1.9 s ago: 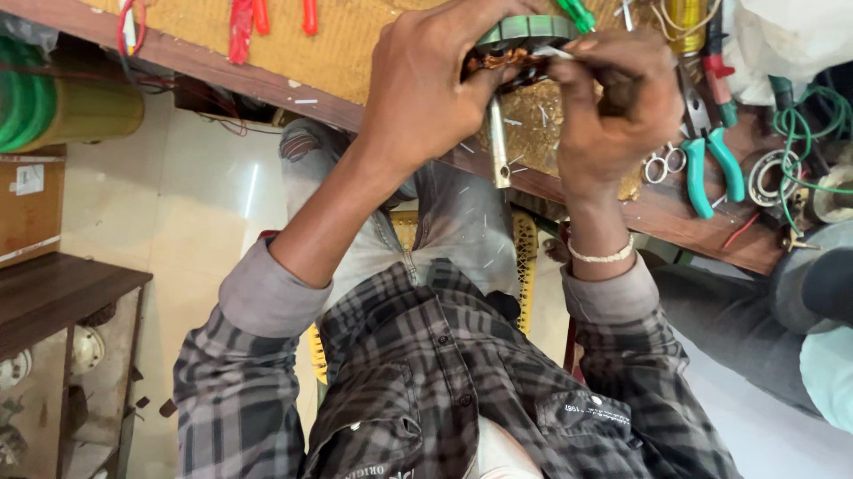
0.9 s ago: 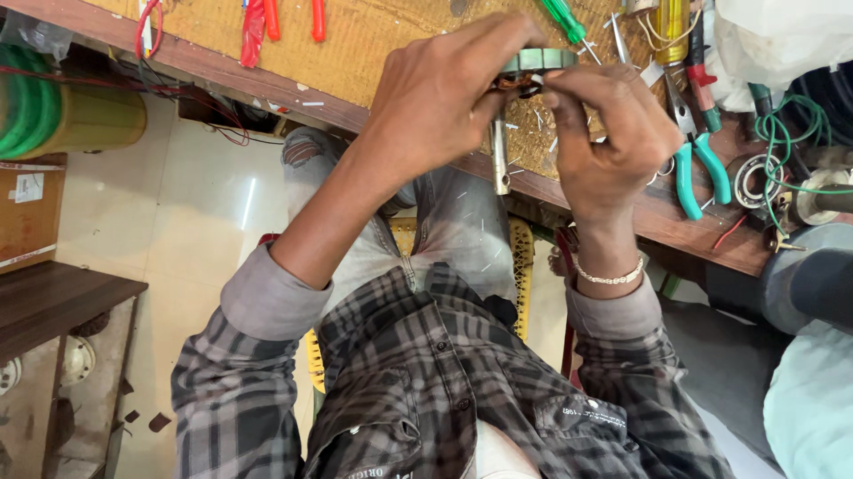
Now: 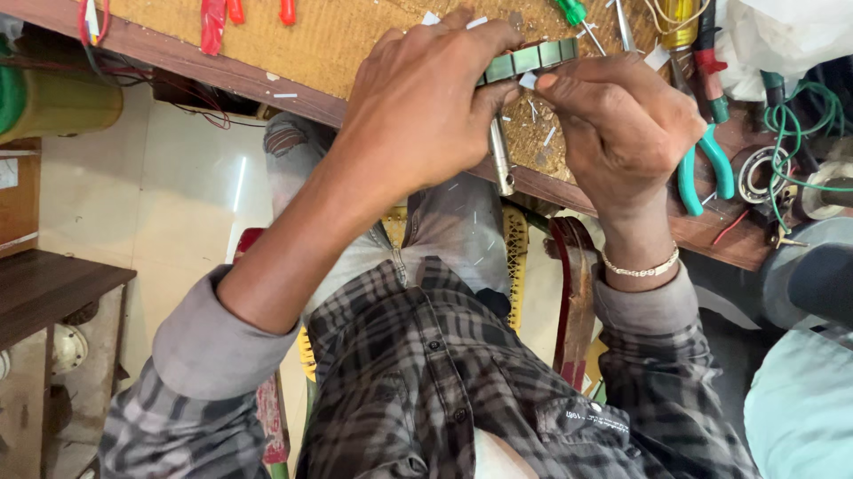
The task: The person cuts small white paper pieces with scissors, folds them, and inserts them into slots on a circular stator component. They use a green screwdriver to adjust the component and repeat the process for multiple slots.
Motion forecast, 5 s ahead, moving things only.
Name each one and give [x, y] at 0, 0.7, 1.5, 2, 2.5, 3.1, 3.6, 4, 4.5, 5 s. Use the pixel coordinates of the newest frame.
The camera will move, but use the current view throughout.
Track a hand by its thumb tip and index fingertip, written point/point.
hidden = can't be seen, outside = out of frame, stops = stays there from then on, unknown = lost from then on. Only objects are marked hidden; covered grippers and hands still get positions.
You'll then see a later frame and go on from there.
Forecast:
green stator with copper coils and shaft: [517, 63] [534, 61] [529, 57] [518, 61] [521, 56] [501, 100] [504, 119] [513, 121] [518, 122] [524, 123]
small white paper piece: [528, 81] [538, 77] [529, 75] [512, 81] [508, 100] [504, 119] hidden hidden hidden hidden
left hand: [512, 89]/[512, 43] [516, 91]/[509, 42] [512, 89]/[494, 47] [498, 94]/[492, 48] [495, 98]/[500, 44] [496, 136]/[511, 68] [503, 146]/[493, 93] [512, 146]/[505, 98] [525, 150]/[505, 99] [517, 146]/[508, 103]
right hand: [550, 80]/[547, 84] [555, 88]/[553, 88] [532, 84]/[537, 85] [532, 91]/[522, 91] [532, 86]/[529, 84] [499, 120]/[532, 58] [499, 143]/[530, 84] [505, 153]/[537, 88] [511, 149]/[540, 94] [523, 135]/[549, 93]

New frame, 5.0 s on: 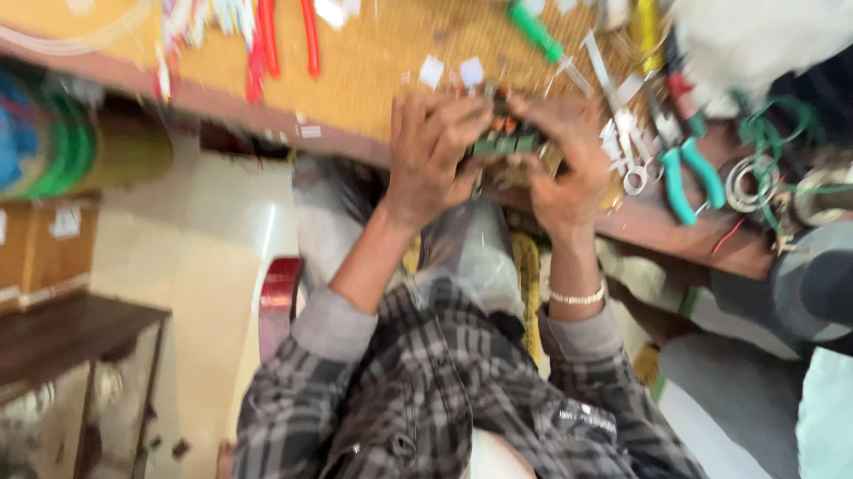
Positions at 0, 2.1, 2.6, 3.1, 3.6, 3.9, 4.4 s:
green screwdriver: [542, 40] hidden [637, 165] [597, 162] [581, 195] [586, 174] [587, 176]
left hand: [501, 154]/[486, 116] [504, 157]/[486, 125] [501, 158]/[501, 119] [502, 160]/[510, 115] [510, 158]/[511, 120] [517, 163]/[515, 119] [511, 157]/[514, 120]

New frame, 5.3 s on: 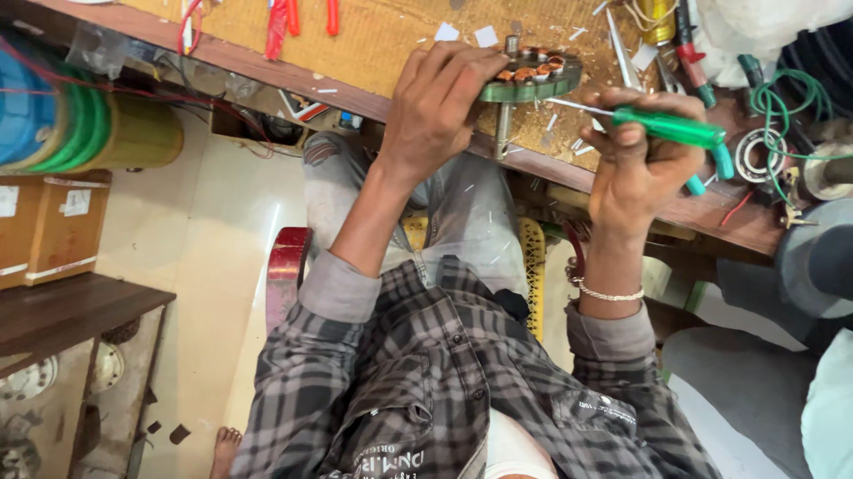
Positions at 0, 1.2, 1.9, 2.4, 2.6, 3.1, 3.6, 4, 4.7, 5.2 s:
green screwdriver: [640, 121] [581, 150] [580, 129] [608, 133] [591, 134] [585, 137] [575, 143] [606, 29] hidden hidden
left hand: [468, 95]/[498, 53] [498, 87]/[532, 55] [501, 71]/[563, 23] [494, 79]/[548, 23] [494, 80]/[554, 24] [503, 79]/[564, 21] [492, 83]/[541, 29] [490, 107]/[495, 34] [493, 101]/[505, 58] [488, 102]/[495, 56]
right hand: [629, 125]/[646, 100] [558, 142]/[579, 128] [562, 119]/[580, 107] [594, 139]/[620, 111] [579, 134]/[606, 111] [566, 128]/[587, 112] [555, 118]/[573, 109] [678, 3]/outside [575, 55]/[594, 30] [538, 82]/[515, 24]

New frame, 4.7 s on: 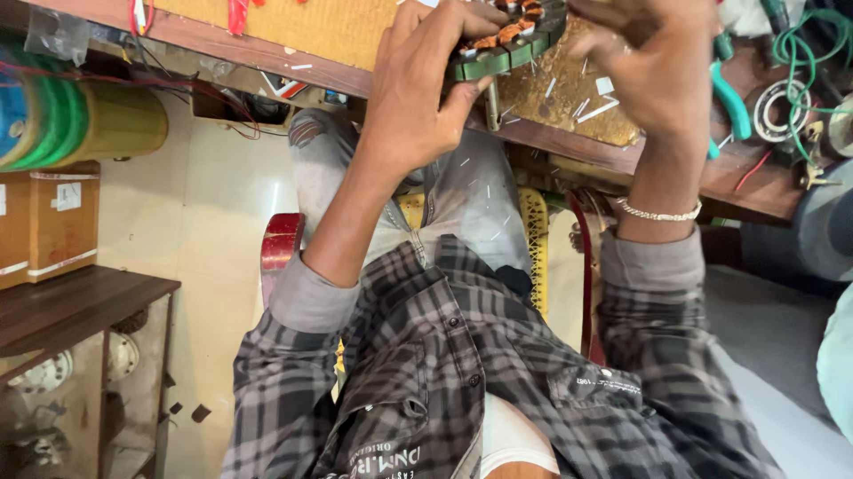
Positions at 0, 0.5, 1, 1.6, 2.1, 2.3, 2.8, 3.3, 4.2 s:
green stator with copper coils and shaft: [507, 37] [496, 48] [487, 55] [509, 33] [529, 5] stops
steel scissors: [579, 64] [579, 64] [579, 64] [579, 64] [653, 47] [668, 64] [671, 107] [624, 206] [458, 222]
small white paper piece: [420, 3] [420, 3] [420, 3] outside outside [419, 22] [338, 100] [427, 163] [430, 179]
left hand: [474, 81]/[482, 33] [468, 83]/[471, 31] [448, 69]/[465, 35] [497, 70]/[491, 6] [440, 80]/outside [445, 100]/[415, 27] [348, 110]/[333, 91] [420, 171]/[422, 151] [420, 177]/[426, 174]
right hand: [563, 23]/outside [523, 57]/outside [516, 73]/[494, 14] [517, 52]/outside [712, 83]/[707, 76] [704, 115]/[711, 109] [660, 182]/[701, 141] [566, 269]/[557, 239] [470, 291]/[461, 270]

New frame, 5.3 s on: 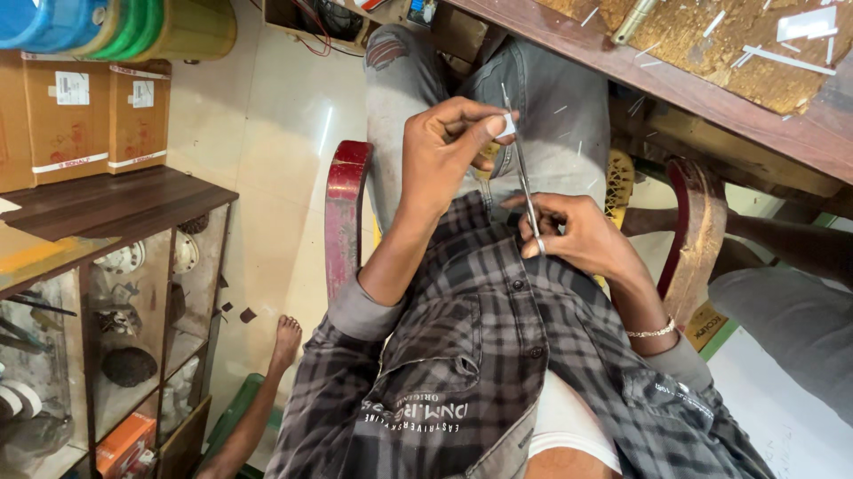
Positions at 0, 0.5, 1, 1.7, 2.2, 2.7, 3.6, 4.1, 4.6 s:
steel scissors: [522, 173] [522, 170] [522, 169] outside outside stops
small white paper piece: [505, 125] [505, 122] [505, 120] [482, 100] [510, 136] [519, 138] [534, 88] [537, 115] [509, 159]
left hand: [495, 120]/[502, 117] [498, 116]/[501, 117] [499, 113]/[504, 114] [476, 103]/[470, 101] [499, 139]/[495, 137] [506, 138]/[511, 135] [535, 107]/[528, 80] [529, 122]/[530, 114] [500, 154]/[500, 152]
right hand: [521, 258]/[509, 210] [517, 251]/[509, 219] [516, 253]/[511, 221] [807, 151]/[814, 147] [586, 156]/[588, 113] [533, 150]/[547, 133] [555, 82]/[563, 70] [540, 121]/[555, 106] [516, 166]/[542, 154]

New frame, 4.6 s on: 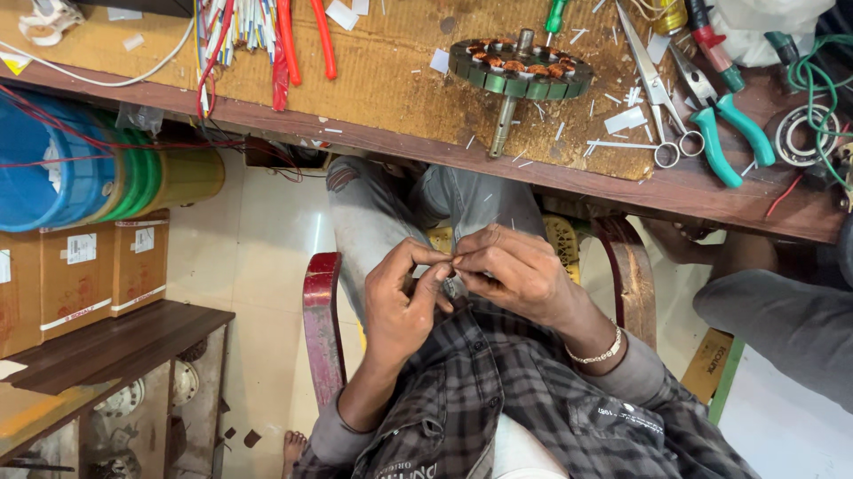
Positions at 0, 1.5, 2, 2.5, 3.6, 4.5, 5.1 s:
green stator with copper coils and shaft: [520, 68] [520, 68] [520, 68] [524, 44] [491, 72] [499, 62] [478, 75]
small white paper piece: [450, 267] [465, 265] [496, 266] [603, 148] [501, 115] [513, 77] [498, 87]
left hand: [444, 263]/[445, 261] [455, 285]/[456, 254] [481, 261]/[494, 251] [500, 64]/outside [480, 101]/[490, 34] [494, 76]/[501, 36] [479, 94]/[494, 28]
right hand: [455, 273]/[471, 263] [475, 258]/[476, 255] [504, 258]/[507, 251] [605, 148]/[619, 142] [507, 104]/[527, 101] [531, 68]/[527, 68] [512, 90]/[518, 77]

